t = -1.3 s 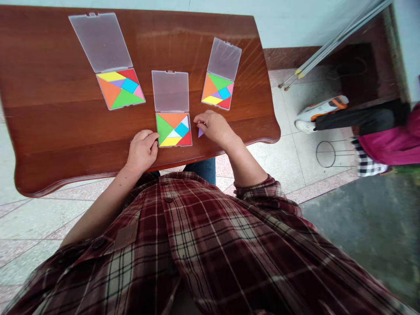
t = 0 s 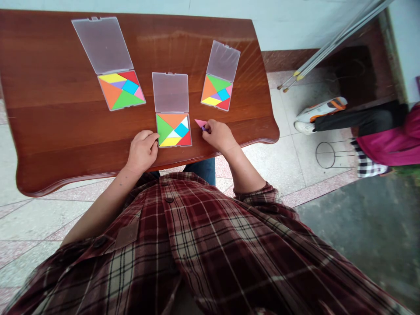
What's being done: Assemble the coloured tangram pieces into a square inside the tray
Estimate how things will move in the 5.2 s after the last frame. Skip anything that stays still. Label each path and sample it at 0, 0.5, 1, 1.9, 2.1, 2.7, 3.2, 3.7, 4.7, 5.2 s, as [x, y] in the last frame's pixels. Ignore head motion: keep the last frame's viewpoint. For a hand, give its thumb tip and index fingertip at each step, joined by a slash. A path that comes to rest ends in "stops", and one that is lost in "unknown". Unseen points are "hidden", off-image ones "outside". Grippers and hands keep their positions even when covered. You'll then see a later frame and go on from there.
small pink triangle piece: [200, 123] [200, 123] [200, 123] [205, 122] [208, 117] [220, 119] [178, 130] [176, 133] [173, 135] [174, 135]
right hand: [205, 132]/[204, 130] [206, 133]/[205, 132] [202, 126]/[200, 122] [206, 124]/[201, 125] [206, 117]/[201, 119] [219, 117]/[221, 115] [181, 130]/[175, 127] [178, 131]/[179, 129] [181, 136]/[180, 140] [201, 125]/[196, 124]

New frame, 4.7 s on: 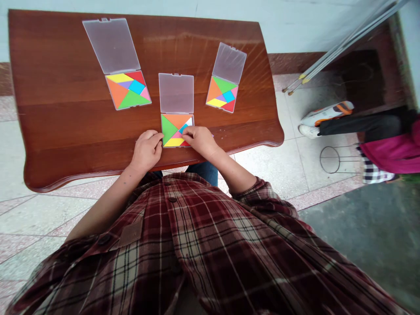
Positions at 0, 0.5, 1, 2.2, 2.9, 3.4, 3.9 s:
small purple triangle piece: [209, 136] [209, 136] [208, 134] [191, 123] stops
right hand: [185, 136]/[184, 140] [206, 126]/[201, 124] [209, 138]/[210, 135] [197, 121]/[192, 117] [198, 117]/[193, 119] [195, 125]/[190, 123] [194, 126]/[188, 122]

